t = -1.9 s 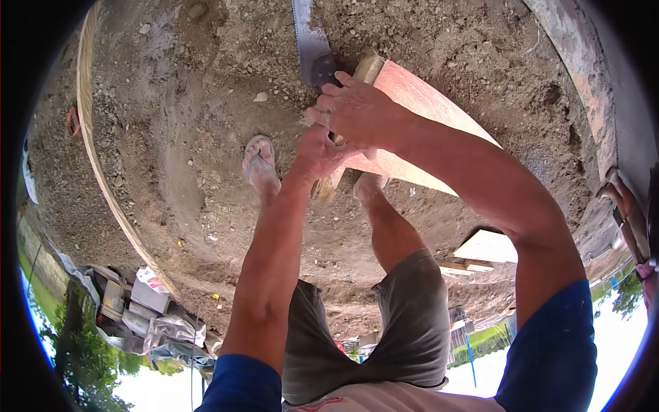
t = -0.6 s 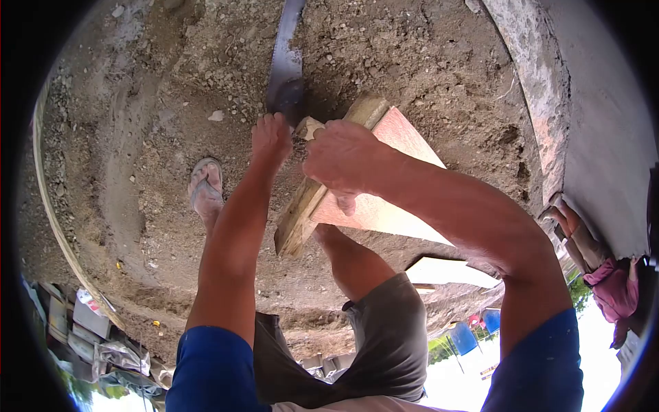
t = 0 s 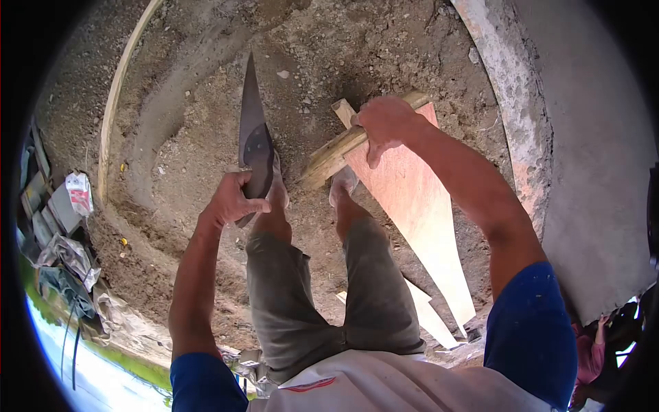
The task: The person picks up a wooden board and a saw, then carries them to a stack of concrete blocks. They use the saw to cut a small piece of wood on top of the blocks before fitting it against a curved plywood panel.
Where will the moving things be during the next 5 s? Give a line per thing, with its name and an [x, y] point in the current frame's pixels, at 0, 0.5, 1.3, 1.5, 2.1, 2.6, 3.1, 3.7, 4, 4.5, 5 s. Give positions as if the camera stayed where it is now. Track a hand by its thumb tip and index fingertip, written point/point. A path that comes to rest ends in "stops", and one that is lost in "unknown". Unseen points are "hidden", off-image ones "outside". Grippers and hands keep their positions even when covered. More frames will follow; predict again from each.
hand saw with dark handle: [253, 139] [310, 208] [362, 193] [365, 193] [360, 185] [340, 191] [333, 195] [352, 186] [352, 186] [360, 193] [253, 273]
short wooden board: [360, 137] [348, 150] [341, 150] [345, 147] [349, 144] [355, 158] [348, 154] [341, 150] [341, 151] [337, 134] [335, 126]
long reddish plywood panel: [417, 206] [392, 234] [400, 226] [404, 220] [408, 217] [422, 233] [409, 229] [399, 221] [399, 222] [398, 213] [403, 207]
left hand: [270, 207]/[259, 194] [353, 263]/[343, 264] [388, 237]/[381, 237] [388, 242]/[381, 242] [388, 230]/[382, 230] [387, 235]/[386, 235] [376, 237]/[373, 236] [381, 223]/[376, 223] [379, 224]/[374, 225] [393, 247]/[389, 247] [327, 302]/[324, 302]
right hand: [378, 164]/[364, 129] [364, 180]/[352, 141] [365, 175]/[354, 136] [368, 169]/[356, 131] [372, 168]/[359, 123] [372, 184]/[366, 148] [365, 180]/[356, 141] [358, 178]/[349, 135] [358, 176]/[351, 134] [357, 165]/[349, 122] [340, 147]/[350, 102]

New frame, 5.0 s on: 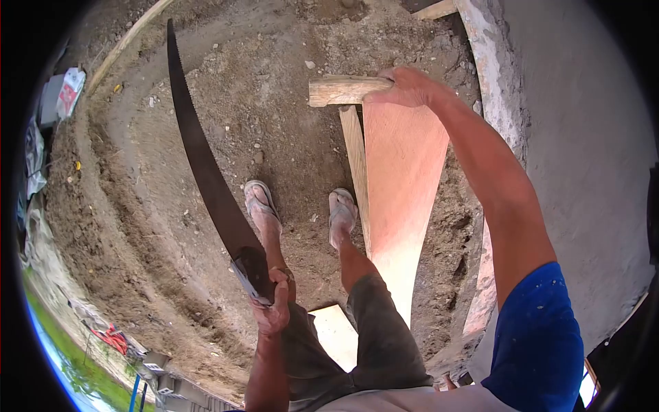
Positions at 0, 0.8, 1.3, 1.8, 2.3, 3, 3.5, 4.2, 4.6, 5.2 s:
hand saw with dark handle: [214, 191] [239, 403] outside outside outside outside outside outside stops
short wooden board: [366, 89] [367, 198] [209, 378] [143, 397] [152, 401] outside outside outside stops
long reddish plywood panel: [402, 191] [410, 345] stops
left hand: [284, 281]/[281, 278] outside outside outside outside outside outside outside outside outside
right hand: [367, 102]/[383, 79] [327, 202]/[370, 169] [218, 399]/[207, 359] [152, 410]/[136, 388] [154, 406]/[147, 397] outside outside outside stops

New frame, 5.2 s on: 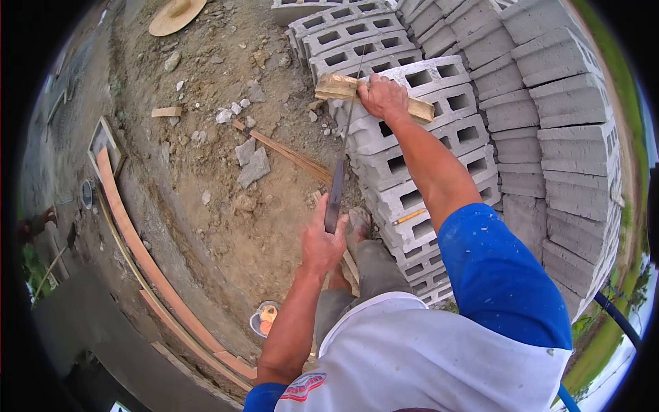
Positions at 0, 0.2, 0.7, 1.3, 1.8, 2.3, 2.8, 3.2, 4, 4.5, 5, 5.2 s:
hand saw with dark handle: [345, 144] [341, 166] [346, 135] [340, 157] [345, 142] [357, 86] [346, 131] [344, 151] [356, 75] [356, 74] [354, 76] [333, 147]
left hand: [343, 219]/[325, 195] [337, 238]/[323, 216] [336, 203]/[326, 182] [330, 226]/[321, 201] [338, 211]/[328, 186] [349, 139]/[342, 120] [340, 194]/[328, 171] [337, 221]/[323, 195] [344, 129]/[332, 125] [341, 132]/[335, 128] [342, 130]/[334, 125] [321, 213]/[312, 203]
right hand: [362, 85]/[375, 83] [363, 85]/[376, 84] [364, 83]/[377, 82] [364, 81]/[376, 82] [365, 82]/[374, 83] [359, 97]/[375, 85] [358, 103]/[375, 85] stops

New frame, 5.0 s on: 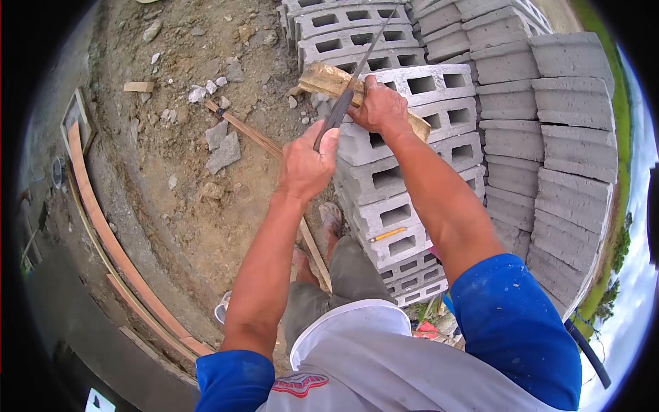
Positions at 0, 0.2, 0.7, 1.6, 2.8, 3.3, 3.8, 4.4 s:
hand saw with dark handle: [354, 79] [317, 168] [319, 161] [355, 78] [307, 204] [295, 229] [301, 219] [338, 116]
left hand: [330, 149]/[319, 137] [297, 252]/[286, 231] [301, 241]/[287, 222] [325, 150]/[316, 142] [292, 275]/[282, 255] [284, 284]/[274, 260] [291, 277]/[279, 255] [317, 179]/[303, 159]

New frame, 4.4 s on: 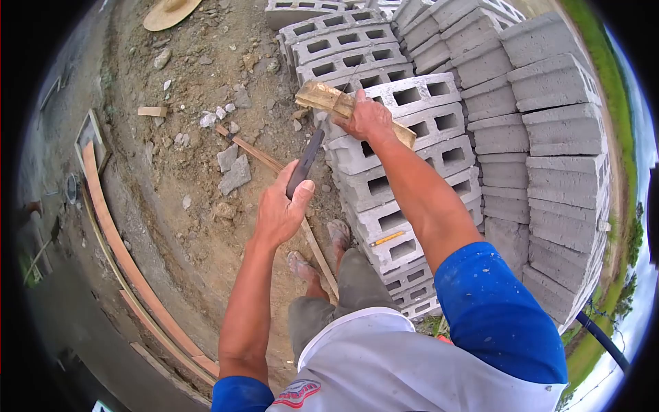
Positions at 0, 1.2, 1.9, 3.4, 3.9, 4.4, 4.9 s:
hand saw with dark handle: [323, 126] [279, 194] [334, 87] [338, 88] stops
left hand: [307, 177]/[298, 165] [265, 259]/[257, 237] [318, 139]/[309, 135] [322, 128]/[314, 130] [321, 127]/[315, 129] [326, 124]/[318, 125] [329, 120]/[322, 122]
right hand: [338, 120]/[361, 102] [348, 93]/[359, 98] stops

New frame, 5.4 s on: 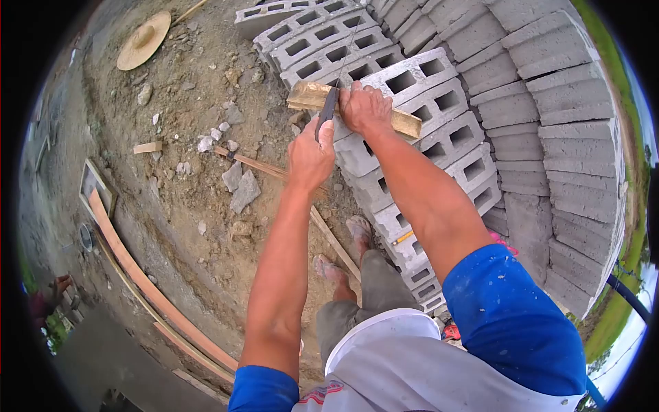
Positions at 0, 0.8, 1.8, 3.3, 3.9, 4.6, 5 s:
hand saw with dark handle: [336, 91] [309, 167] [310, 165] [311, 138] [298, 186] [246, 152] [264, 133]
short wooden board: [354, 107] [348, 107] [347, 106] [348, 103] [349, 103] [339, 101] [339, 100]
left hand: [330, 124]/[319, 120] [306, 228]/[295, 215] [308, 230]/[295, 219] [303, 194]/[298, 194] [294, 241]/[282, 230] [212, 231]/[202, 202] [218, 205]/[213, 187]

